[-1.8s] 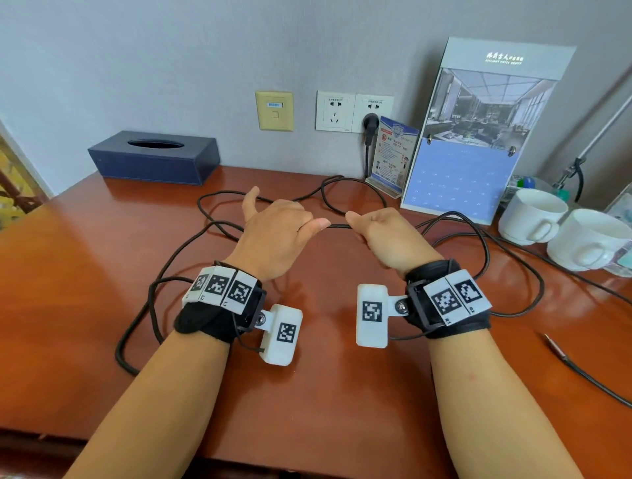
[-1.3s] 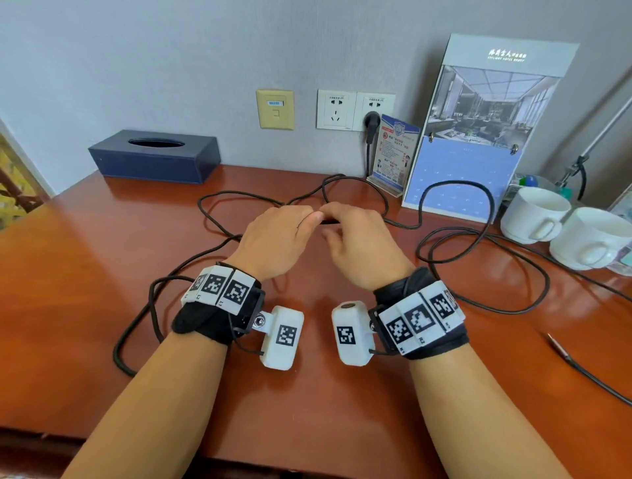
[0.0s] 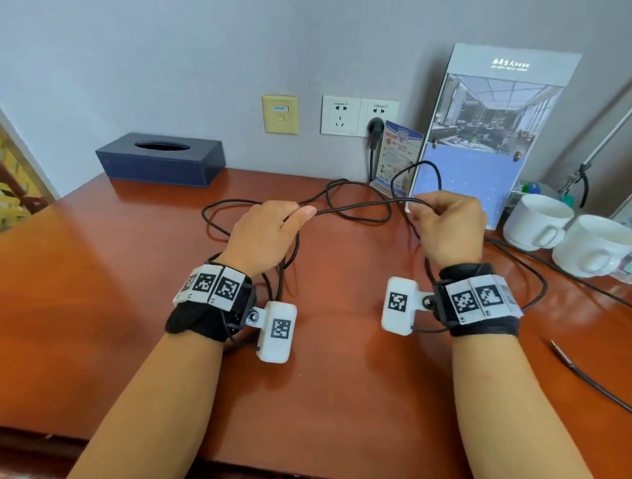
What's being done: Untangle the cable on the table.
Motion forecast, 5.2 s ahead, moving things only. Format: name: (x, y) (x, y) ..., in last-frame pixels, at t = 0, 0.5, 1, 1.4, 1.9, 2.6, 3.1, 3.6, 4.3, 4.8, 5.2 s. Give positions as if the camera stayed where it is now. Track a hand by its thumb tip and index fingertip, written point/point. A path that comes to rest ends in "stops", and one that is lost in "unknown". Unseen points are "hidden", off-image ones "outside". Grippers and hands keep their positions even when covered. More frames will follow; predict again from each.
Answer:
long black cable: (360, 204) (334, 219) (339, 219) (355, 200) (339, 221) (333, 220) (352, 203) (341, 214) (337, 235) (344, 214) (334, 226)
left hand: (313, 206)/(283, 232) (324, 213)/(298, 240) (319, 211)/(290, 236) (297, 201)/(270, 227) (329, 215)/(296, 238) (326, 213)/(298, 239) (301, 203)/(266, 224) (316, 214)/(283, 232) (328, 227)/(295, 246) (304, 212)/(269, 227) (328, 218)/(294, 242)
right hand: (410, 201)/(408, 200) (339, 220)/(333, 215) (359, 218)/(355, 192) (410, 199)/(403, 205) (342, 220)/(333, 220) (332, 222)/(321, 208) (412, 209)/(402, 204) (365, 211)/(361, 209) (328, 234)/(318, 223) (389, 208)/(383, 208) (342, 222)/(333, 219)

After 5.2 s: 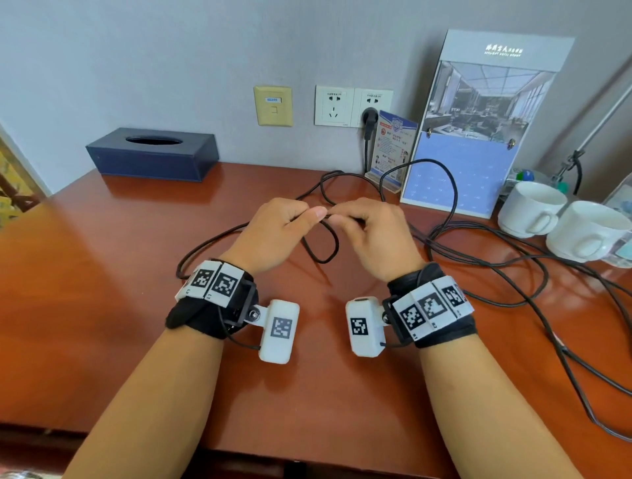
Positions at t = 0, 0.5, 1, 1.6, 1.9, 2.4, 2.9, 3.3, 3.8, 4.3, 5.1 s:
long black cable: (329, 216) (339, 192) (347, 193) (336, 203) (335, 198) (329, 212) (341, 199) (329, 223) (336, 206) (335, 201) (326, 218)
left hand: (323, 208)/(289, 233) (301, 193)/(273, 216) (296, 191)/(265, 214) (314, 198)/(280, 221) (283, 187)/(251, 211) (320, 204)/(283, 226) (302, 197)/(267, 217) (325, 217)/(284, 232) (306, 207)/(266, 222) (298, 203)/(256, 220) (314, 210)/(274, 228)
right hand: (336, 212)/(328, 210) (364, 203)/(362, 187) (400, 196)/(390, 202) (360, 206)/(348, 203) (387, 204)/(378, 200) (340, 210)/(333, 213) (373, 211)/(372, 195) (338, 222)/(339, 235) (366, 208)/(362, 199) (371, 206)/(368, 218) (340, 219)/(333, 221)

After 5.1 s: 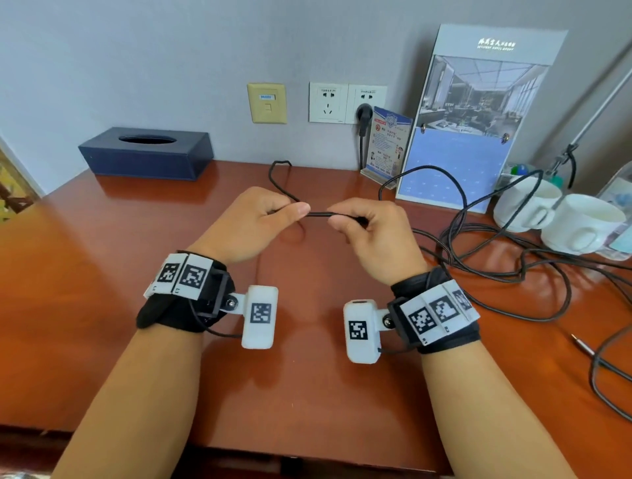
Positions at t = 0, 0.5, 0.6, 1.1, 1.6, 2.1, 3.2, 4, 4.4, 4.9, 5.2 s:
long black cable: (320, 214) (334, 214) (333, 223) (346, 198) (331, 197) (449, 236) (341, 201) (359, 195) (353, 183) (356, 206) (364, 202)
left hand: (308, 206)/(268, 225) (298, 206)/(257, 220) (315, 212)/(276, 228) (290, 201)/(252, 219) (295, 198)/(256, 219) (325, 210)/(289, 242) (297, 201)/(260, 220) (305, 205)/(269, 225) (305, 192)/(281, 225) (311, 211)/(296, 238) (313, 247)/(336, 234)
right hand: (334, 215)/(328, 217) (377, 207)/(374, 183) (328, 222)/(319, 203) (395, 200)/(386, 200) (356, 198)/(348, 203) (323, 222)/(313, 197) (364, 204)/(356, 202) (392, 195)/(385, 188) (370, 204)/(372, 178) (368, 206)/(360, 201) (381, 202)/(378, 196)

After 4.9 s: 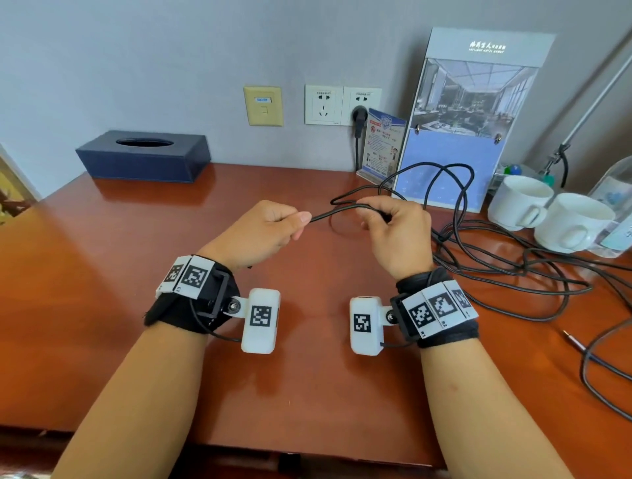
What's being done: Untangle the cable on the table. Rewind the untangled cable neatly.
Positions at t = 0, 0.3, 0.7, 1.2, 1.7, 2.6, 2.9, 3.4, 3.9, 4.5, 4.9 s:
long black cable: (351, 206) (359, 202) (364, 191) (378, 207) (382, 212) (382, 216) (378, 213) (378, 219) (382, 226) (386, 228) (386, 229)
left hand: (306, 211)/(292, 238) (309, 247)/(332, 234) (313, 228)/(330, 233) (264, 187)/(278, 214) (292, 209)/(305, 192) (309, 203)/(333, 197) (314, 203)/(328, 191) (254, 167)/(276, 190) (239, 176)/(249, 212) (241, 187)/(241, 221) (216, 195)/(232, 225)
right hand: (363, 206)/(355, 202) (376, 202)/(373, 196) (379, 207)/(366, 198) (343, 225)/(334, 242) (339, 220)/(339, 252) (322, 238)/(311, 222) (311, 242)/(315, 242) (304, 248)/(313, 269) (304, 248)/(312, 270) (300, 250)/(309, 273) (299, 254)/(307, 276)

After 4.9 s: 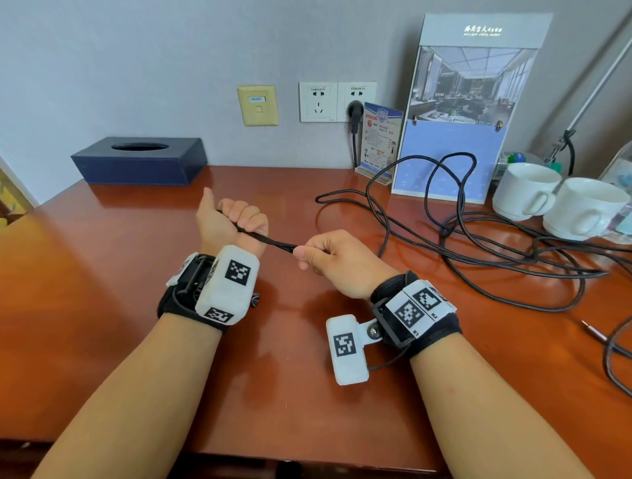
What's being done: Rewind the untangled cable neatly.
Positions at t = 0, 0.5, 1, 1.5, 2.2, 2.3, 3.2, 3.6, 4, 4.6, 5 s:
long black cable: (385, 219) (384, 219) (375, 218) (442, 233) (444, 240) (444, 238) (360, 231) (362, 225) (352, 214) (320, 179) (299, 185)
left hand: (208, 192)/(224, 221) (285, 185)/(286, 215) (225, 163)/(230, 198) (343, 215)/(319, 265) (320, 238)/(291, 265) (325, 241)/(299, 268) (370, 248)/(330, 270) (377, 235)/(378, 250) (304, 169)/(299, 205) (265, 164)/(278, 191) (323, 179)/(319, 201)
right hand: (294, 248)/(303, 271) (308, 234)/(315, 261) (314, 263)/(310, 274) (310, 233)/(348, 225) (325, 205)/(339, 233) (329, 201)/(357, 231) (372, 168)/(400, 213) (368, 164)/(394, 214) (367, 175)/(354, 198) (331, 198)/(325, 217) (314, 217)/(313, 237)

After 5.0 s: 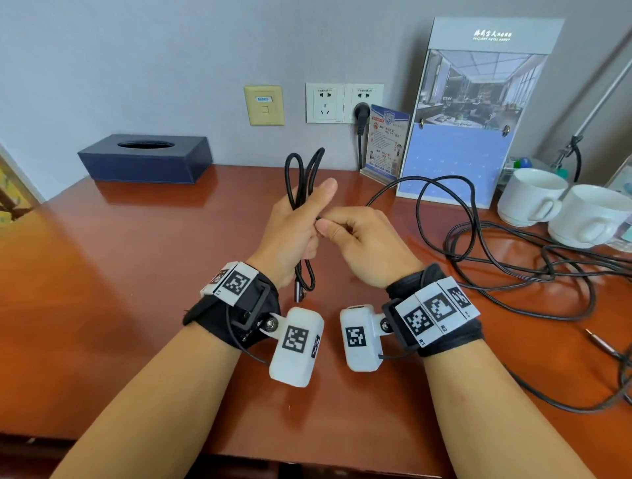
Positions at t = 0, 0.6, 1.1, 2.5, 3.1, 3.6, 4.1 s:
long black cable: (306, 188) (310, 223) (292, 231) (330, 190) (347, 222) (308, 192) (292, 187)
left hand: (330, 182)/(325, 203) (280, 175)/(295, 193) (218, 164)/(236, 193) (341, 193)/(345, 247) (363, 246)/(322, 264) (324, 188)/(339, 231) (323, 177)/(328, 205)
right hand: (320, 220)/(319, 240) (298, 240)/(321, 241) (297, 246)/(324, 266) (323, 234)/(322, 239) (381, 203)/(384, 190) (372, 190)/(363, 212) (330, 216)/(329, 225)

